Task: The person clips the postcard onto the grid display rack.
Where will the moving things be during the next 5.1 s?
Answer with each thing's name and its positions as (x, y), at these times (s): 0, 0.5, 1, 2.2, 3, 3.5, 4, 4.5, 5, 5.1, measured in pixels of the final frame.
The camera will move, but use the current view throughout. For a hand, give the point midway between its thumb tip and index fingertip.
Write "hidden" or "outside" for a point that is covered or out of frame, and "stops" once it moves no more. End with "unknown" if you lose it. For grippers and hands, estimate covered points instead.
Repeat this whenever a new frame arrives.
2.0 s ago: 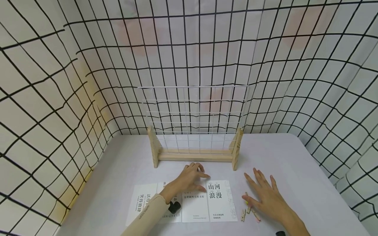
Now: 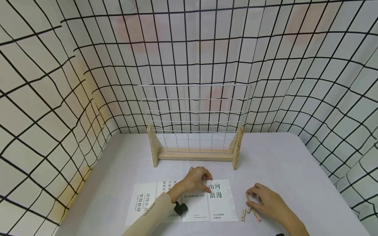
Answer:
white postcard with large 山河浪漫 text: (221, 200) (222, 197) (220, 195) (186, 150) (163, 120) (165, 121) (167, 120) stops
wooden clothespin with yellow ornament: (248, 197) (249, 195) (248, 193) (233, 175) (228, 164) (216, 148) (194, 122) (181, 101) (175, 98) (175, 99)
left hand: (214, 186) (213, 185) (213, 176) (178, 135) (153, 106) (155, 105) (156, 105) stops
right hand: (248, 199) (249, 194) (248, 189) (236, 176) (231, 164) (221, 148) (199, 122) (184, 101) (179, 97) (179, 97)

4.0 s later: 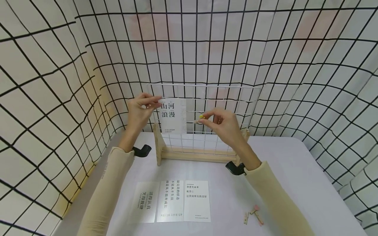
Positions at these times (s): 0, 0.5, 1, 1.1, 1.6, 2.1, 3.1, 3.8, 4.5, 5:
wooden clothespin with yellow ornament: (199, 119) (188, 98) (183, 96) (183, 96) stops
left hand: (164, 101) (165, 100) (165, 100) (165, 99) (166, 98) (166, 98) (164, 97) (164, 97) (162, 106) (181, 137)
right hand: (204, 120) (191, 99) (186, 95) (186, 95) (185, 95) (184, 95) (185, 95) (185, 93) (194, 95) (205, 123)

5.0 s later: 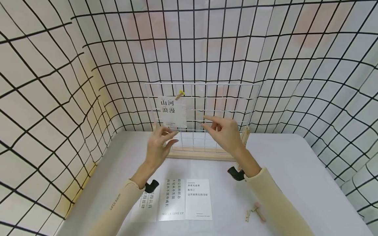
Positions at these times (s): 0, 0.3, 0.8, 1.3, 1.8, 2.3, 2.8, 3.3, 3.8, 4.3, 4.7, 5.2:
white postcard with three small text lines: (198, 199) (198, 199) (198, 199) (198, 199) (198, 199) (198, 199) (199, 199) (199, 197) (199, 193) (200, 185) (200, 180) (197, 164)
wooden clothespin with pink ornament: (255, 208) (255, 208) (255, 208) (255, 208) (256, 207) (256, 205) (252, 196) (249, 187) (246, 178) (242, 174) (240, 175) (237, 178)
left hand: (181, 136) (190, 156) (193, 173) (192, 180) (192, 183) (193, 184) (193, 183) (193, 182) (194, 175) (195, 165) (194, 161) (190, 147)
right hand: (204, 122) (218, 146) (234, 173) (245, 184) (253, 204) (256, 206) (254, 198) (250, 188) (246, 178) (244, 175) (241, 177) (240, 178)

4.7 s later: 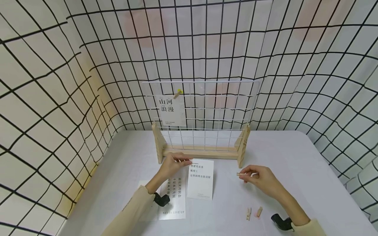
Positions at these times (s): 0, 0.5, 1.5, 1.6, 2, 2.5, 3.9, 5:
white postcard with three small text lines: (201, 179) (197, 163) (206, 123) (208, 121) (211, 115) (217, 113) stops
wooden clothespin with pink ornament: (240, 174) (238, 177) (236, 181) (236, 181) (236, 180) (235, 174) (229, 93) (226, 94)
left hand: (195, 160) (190, 146) (196, 109) (198, 106) (203, 101) (209, 99) stops
right hand: (242, 175) (241, 177) (240, 179) (240, 179) (240, 180) (240, 172) (235, 93) (231, 92)

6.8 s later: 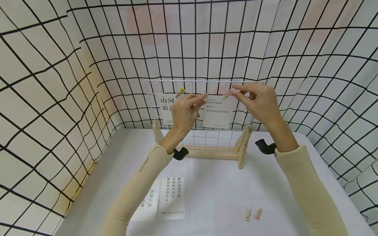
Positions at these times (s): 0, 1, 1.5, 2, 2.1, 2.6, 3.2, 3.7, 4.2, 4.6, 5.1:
left hand: (209, 97) (179, 158) (160, 177) (156, 180) (157, 180) (157, 179) (156, 181) (156, 181) (156, 181) (155, 181) (154, 177)
right hand: (235, 91) (239, 162) (242, 188) (247, 196) (248, 196) (250, 201) (250, 203) (250, 207) (251, 212) stops

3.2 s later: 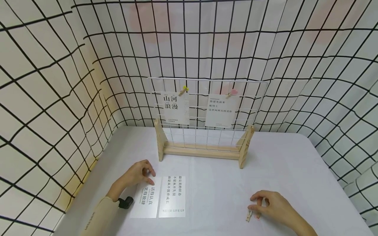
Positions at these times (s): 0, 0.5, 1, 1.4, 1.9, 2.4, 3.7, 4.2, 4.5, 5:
white postcard with 活得认真 笑得放肆 text: (146, 197) (146, 197) (146, 196) (146, 197) (145, 195) (146, 189) (165, 157) (173, 150) (177, 143) (180, 142)
wooden clothespin with pale ornament: (249, 216) (249, 216) (250, 215) (250, 214) (250, 215) (249, 212) (244, 197) (240, 192) (238, 188) (234, 180)
left hand: (157, 179) (157, 180) (157, 180) (156, 180) (155, 176) (152, 167) (154, 145) (160, 140) (162, 136) (165, 135)
right hand: (251, 203) (251, 207) (252, 212) (252, 213) (253, 213) (251, 209) (247, 193) (245, 190) (244, 186) (240, 178)

